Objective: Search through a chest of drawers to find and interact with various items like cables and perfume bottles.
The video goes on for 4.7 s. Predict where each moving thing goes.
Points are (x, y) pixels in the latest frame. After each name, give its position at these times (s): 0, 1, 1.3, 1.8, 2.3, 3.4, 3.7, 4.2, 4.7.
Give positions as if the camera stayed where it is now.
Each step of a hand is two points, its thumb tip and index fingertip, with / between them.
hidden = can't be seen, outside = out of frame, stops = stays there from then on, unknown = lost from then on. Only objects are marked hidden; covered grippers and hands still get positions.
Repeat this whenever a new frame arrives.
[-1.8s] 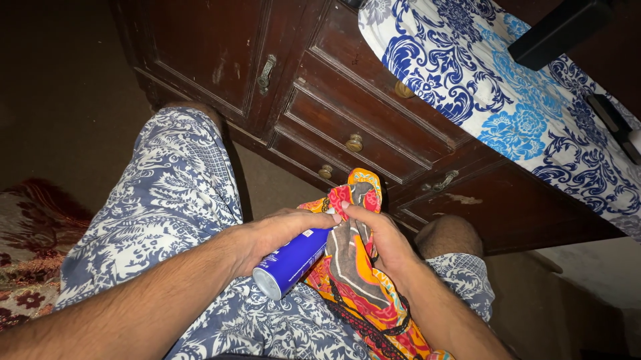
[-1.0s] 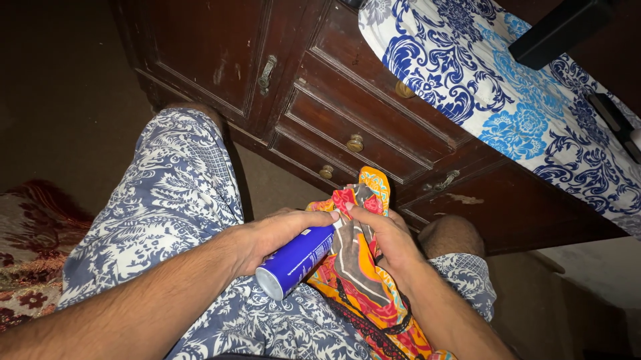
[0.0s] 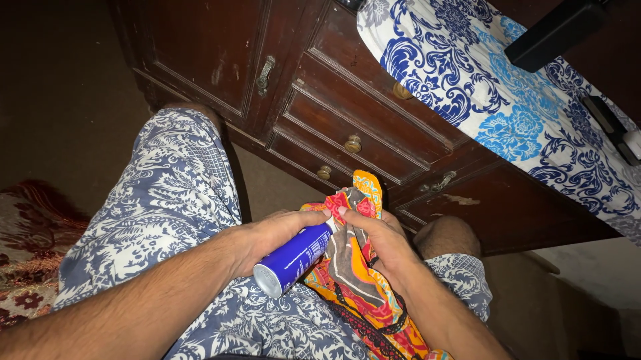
blue spray can: (293, 257) (294, 258) (295, 258) (294, 258) (292, 261) (293, 263) (293, 265) (293, 264) (291, 270)
left hand: (326, 216)/(326, 243) (326, 217)/(326, 243) (326, 216)/(327, 244) (326, 220)/(326, 242) (331, 225)/(328, 246) (335, 226)/(331, 243) (337, 228)/(329, 245) (337, 230)/(333, 245) (341, 238)/(328, 249)

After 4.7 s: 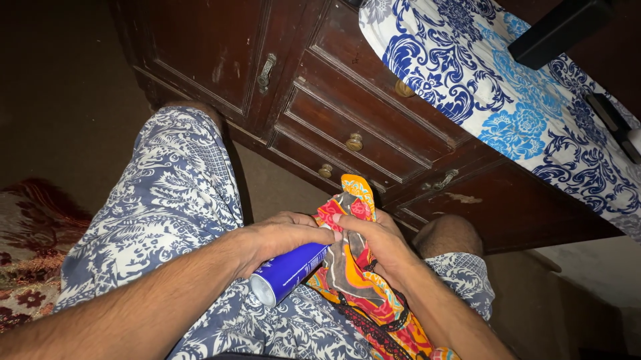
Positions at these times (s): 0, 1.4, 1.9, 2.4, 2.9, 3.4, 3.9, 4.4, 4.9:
blue spray can: (290, 268) (287, 274) (287, 272) (287, 275) (290, 268) (287, 240) (286, 240) (300, 241) (287, 234)
orange and red patterned cloth: (359, 276) (356, 278) (355, 277) (355, 278) (352, 275) (331, 266) (330, 265) (352, 267) (322, 269)
left hand: (340, 236)/(327, 248) (338, 248)/(321, 254) (337, 244)/(321, 251) (337, 248)/(320, 254) (336, 239)/(321, 249) (284, 160)/(332, 204) (292, 154)/(337, 201) (317, 193)/(339, 221) (304, 201)/(322, 210)
right hand: (339, 218)/(332, 217) (338, 224)/(331, 224) (336, 222)/(330, 224) (338, 225)/(330, 225) (337, 218)/(331, 214) (315, 218)/(303, 210) (309, 230)/(309, 194) (338, 203)/(340, 184) (308, 218)/(302, 201)

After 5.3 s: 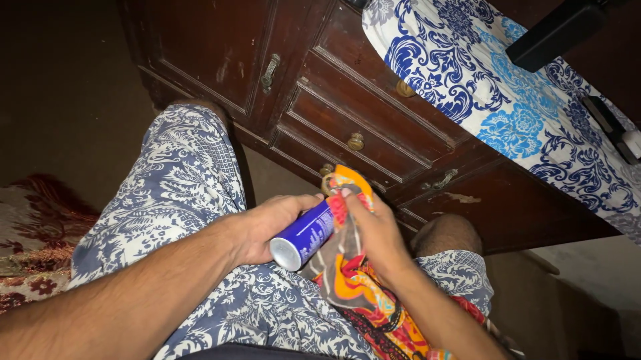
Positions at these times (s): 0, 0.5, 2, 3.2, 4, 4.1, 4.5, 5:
blue spray can: (306, 234) (311, 234) (317, 237) (311, 240) (288, 216) (291, 219) (309, 212) (305, 213)
orange and red patterned cloth: (349, 264) (360, 272) (355, 265) (356, 264) (327, 253) (330, 252) (352, 250) (333, 263)
left hand: (319, 203)/(332, 217) (329, 200)/(330, 211) (331, 205)/(338, 220) (329, 213)/(331, 229) (295, 176)/(318, 187) (298, 179)/(320, 190) (314, 190)/(331, 208) (313, 185)/(332, 202)
right hand: (345, 194)/(334, 191) (355, 208)/(346, 200) (361, 195)/(354, 181) (357, 204)/(353, 198) (309, 212)/(310, 188) (322, 200)/(319, 180) (385, 175)/(348, 181) (338, 196)/(316, 206)

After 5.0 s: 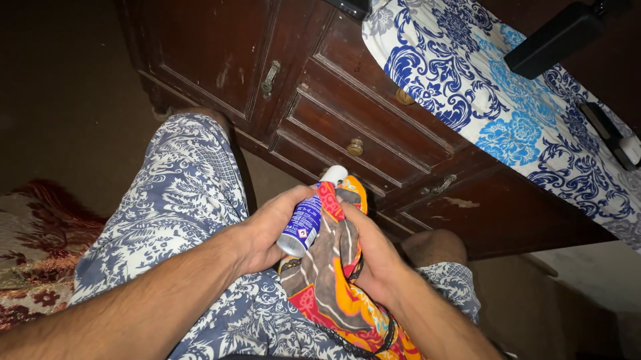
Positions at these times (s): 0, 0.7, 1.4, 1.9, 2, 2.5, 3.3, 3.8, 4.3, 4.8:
blue spray can: (306, 220) (313, 247) (312, 243) (295, 239) (292, 236) (295, 243) (308, 250) (307, 253) (308, 253) (293, 233)
orange and red patterned cloth: (333, 272) (346, 275) (348, 275) (329, 274) (323, 271) (327, 274) (354, 276) (355, 277) (358, 278) (330, 274)
left hand: (314, 192)/(333, 209) (332, 219)/(341, 222) (327, 214)/(336, 217) (310, 202)/(327, 216) (303, 198)/(323, 212) (302, 173)/(345, 209) (333, 207)/(338, 239) (335, 219)/(336, 243) (336, 222)/(335, 244) (302, 184)/(322, 208)
right hand: (339, 203)/(316, 214) (348, 203)/(332, 209) (350, 211)/(346, 210) (324, 219)/(322, 201) (314, 226)/(310, 202) (321, 217)/(324, 192) (349, 207)/(337, 208) (355, 210)/(350, 207) (350, 213)/(349, 205) (319, 228)/(312, 216)

